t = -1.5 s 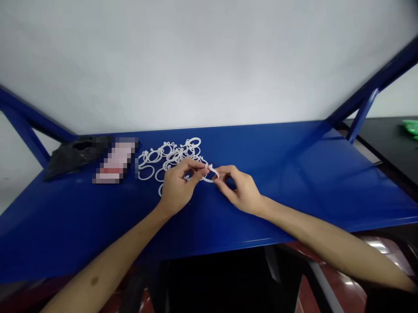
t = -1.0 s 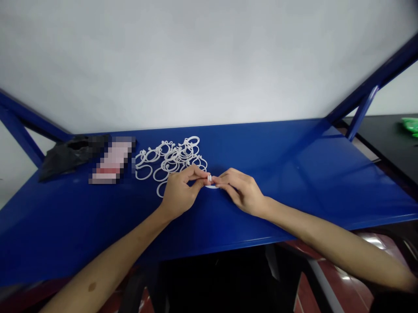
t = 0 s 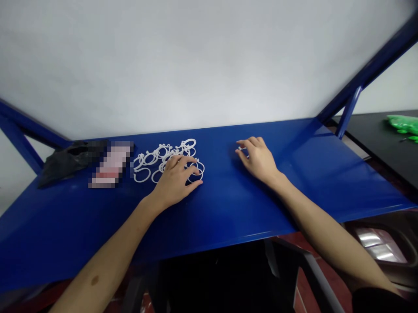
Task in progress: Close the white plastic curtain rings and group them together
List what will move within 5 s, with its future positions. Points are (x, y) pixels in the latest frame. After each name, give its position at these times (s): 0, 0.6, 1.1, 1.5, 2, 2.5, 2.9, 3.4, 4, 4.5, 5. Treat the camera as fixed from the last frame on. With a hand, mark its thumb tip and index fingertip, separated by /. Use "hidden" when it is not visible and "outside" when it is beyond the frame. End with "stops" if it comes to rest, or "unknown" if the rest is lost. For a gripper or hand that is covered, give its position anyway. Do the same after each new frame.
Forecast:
white plastic curtain ring: (195, 170) (210, 175) (209, 178) (209, 183) (248, 149) (248, 152) stops
white plastic curtain ring: hidden (206, 164) (206, 164) (206, 164) (208, 168) (212, 165) (217, 170) (212, 179) (244, 147) (252, 151) (252, 152)
white plastic curtain ring: hidden hidden hidden hidden hidden hidden hidden hidden (195, 167) (199, 169) (206, 167)
left hand: (200, 179)/(198, 176) (211, 182)/(211, 180) (203, 172)/(207, 177) (204, 177)/(206, 182) (207, 175)/(210, 172) (205, 174)/(211, 172) (210, 179)/(211, 172) (207, 175)/(209, 180) (205, 173)/(202, 166) (200, 173)/(201, 174) (204, 171)/(204, 174)
right hand: (238, 150)/(235, 144) (214, 173)/(211, 168) (215, 179)/(212, 179) (215, 185)/(209, 185) (251, 145)/(250, 140) (240, 146)/(240, 142) (219, 169)/(220, 165) (217, 179)/(212, 178) (247, 142)/(243, 141) (254, 147)/(253, 147) (257, 145)/(253, 146)

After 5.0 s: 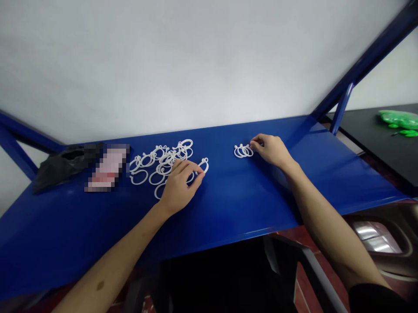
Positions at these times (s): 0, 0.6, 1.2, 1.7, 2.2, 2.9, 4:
white plastic curtain ring: (202, 167) (204, 169) (207, 179) (238, 150) (255, 151) stops
white plastic curtain ring: hidden hidden hidden hidden (192, 172) (207, 173) (209, 181)
left hand: (201, 171)/(202, 174) (206, 178)/(208, 179) (203, 172)/(203, 177) (202, 173)/(197, 169) (196, 174)/(193, 178) (213, 182)/(208, 180) (207, 176)/(204, 181)
right hand: (253, 143)/(250, 144) (213, 170)/(212, 164) (213, 177)/(210, 180) (240, 147)/(238, 147) (256, 146)/(255, 147) (209, 175)/(210, 176) (215, 180)/(208, 180)

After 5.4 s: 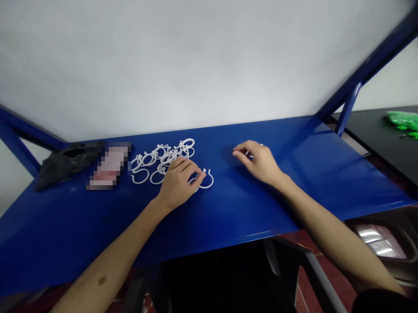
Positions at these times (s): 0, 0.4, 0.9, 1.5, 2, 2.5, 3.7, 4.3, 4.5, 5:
white plastic curtain ring: (206, 180) (210, 174) (208, 182) (222, 163) (221, 167) (266, 142) (269, 151) stops
white plastic curtain ring: (204, 184) (205, 187) (205, 187) (214, 175) (219, 176) (207, 172) (205, 177) (210, 181) (211, 185) (231, 159)
left hand: (203, 172)/(201, 175) (205, 171)/(202, 176) (207, 179)/(206, 187) (212, 182)/(212, 183) (208, 181)/(214, 184) (203, 177)/(204, 178) (201, 171)/(198, 176) (209, 174)/(205, 180) (207, 179)/(204, 185) (191, 164)/(187, 157)
right hand: (234, 153)/(234, 153) (214, 174)/(214, 171) (218, 184)/(211, 186) (226, 158)/(226, 161) (224, 163)/(225, 166) (270, 139)/(271, 140) (222, 166)/(224, 164) (215, 181)/(216, 184) (216, 184)/(215, 188) (233, 154)/(232, 153)

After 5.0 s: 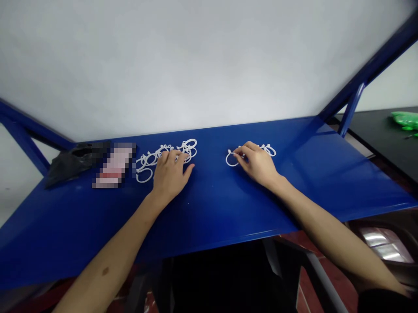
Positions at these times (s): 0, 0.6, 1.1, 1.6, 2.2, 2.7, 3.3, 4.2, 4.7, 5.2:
white plastic curtain ring: hidden hidden (190, 162) (213, 172) (212, 181) (213, 181) (230, 156) stops
white plastic curtain ring: hidden hidden hidden hidden hidden hidden hidden (211, 177) (211, 182) (224, 158)
left hand: (193, 163)/(190, 157) (188, 159)/(186, 162) (195, 163)/(193, 166) (213, 176)/(205, 171) (211, 174)/(205, 181) (210, 174)/(207, 179) (189, 159)/(188, 160) (207, 170)/(206, 175) (208, 176)/(207, 182) (191, 161)/(190, 163)
right hand: (235, 154)/(234, 154) (236, 150)/(237, 151) (239, 147)/(238, 148) (218, 171)/(217, 168) (218, 181)/(215, 184) (217, 180)/(214, 182) (235, 150)/(233, 148) (217, 178)/(215, 177) (217, 183)/(213, 186) (227, 152)/(227, 153)

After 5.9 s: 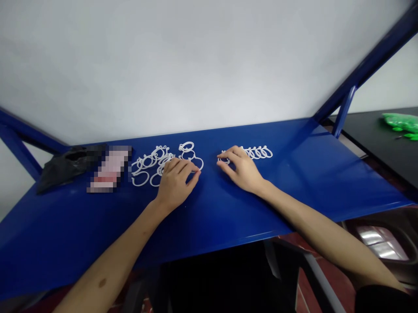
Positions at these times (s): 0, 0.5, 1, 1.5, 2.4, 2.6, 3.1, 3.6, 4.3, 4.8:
white plastic curtain ring: (197, 163) (209, 174) (209, 185) (225, 171) stops
white plastic curtain ring: hidden hidden hidden hidden (202, 166) (189, 161) (210, 174) (207, 186) (221, 169) (234, 167)
white plastic curtain ring: (187, 146) (187, 146) (187, 146) (187, 146) (202, 156) stops
left hand: (198, 171)/(198, 173) (211, 181)/(209, 177) (206, 181)/(205, 188) (192, 165)/(189, 156) (200, 174)/(201, 175) (192, 167)/(193, 168) (204, 173)/(202, 172) (206, 184)/(210, 191) (207, 174)/(209, 165) (200, 171)/(200, 171)
right hand: (218, 163)/(216, 158) (213, 172)/(213, 168) (215, 184)/(212, 191) (227, 165)/(227, 166) (213, 172)/(211, 166) (213, 172)/(211, 166) (214, 172)/(215, 169) (217, 187)/(212, 193) (225, 164)/(223, 166) (234, 161)/(235, 163)

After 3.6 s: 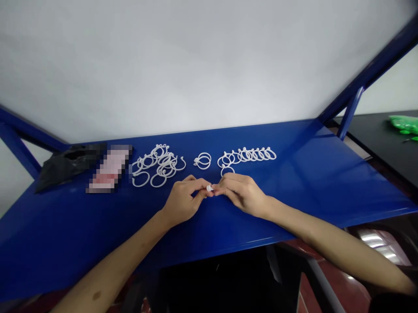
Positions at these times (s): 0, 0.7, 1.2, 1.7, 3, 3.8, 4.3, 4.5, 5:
white plastic curtain ring: (210, 189) (224, 171) (237, 169) hidden (237, 172) stops
white plastic curtain ring: (203, 163) (203, 163) (200, 166) (214, 173) (241, 167) (244, 169) stops
white plastic curtain ring: (204, 158) (204, 158) (204, 158) (204, 158) (204, 158) (215, 180) (218, 185) (217, 190) (242, 172)
left hand: (209, 186)/(212, 193) (210, 176)/(212, 166) (202, 173)/(202, 172) (205, 180)/(208, 179) (206, 172)/(207, 160) (208, 178)/(209, 178) (215, 180)/(213, 184) (213, 185)/(214, 189) (206, 175)/(206, 170)
right hand: (220, 190)/(214, 195) (228, 166)/(227, 168) (237, 162)/(238, 165) (223, 170)/(223, 165) (238, 163)/(238, 167) (235, 172)/(234, 165) (226, 184)/(222, 183) (226, 192)/(220, 192) (242, 168)/(240, 170)

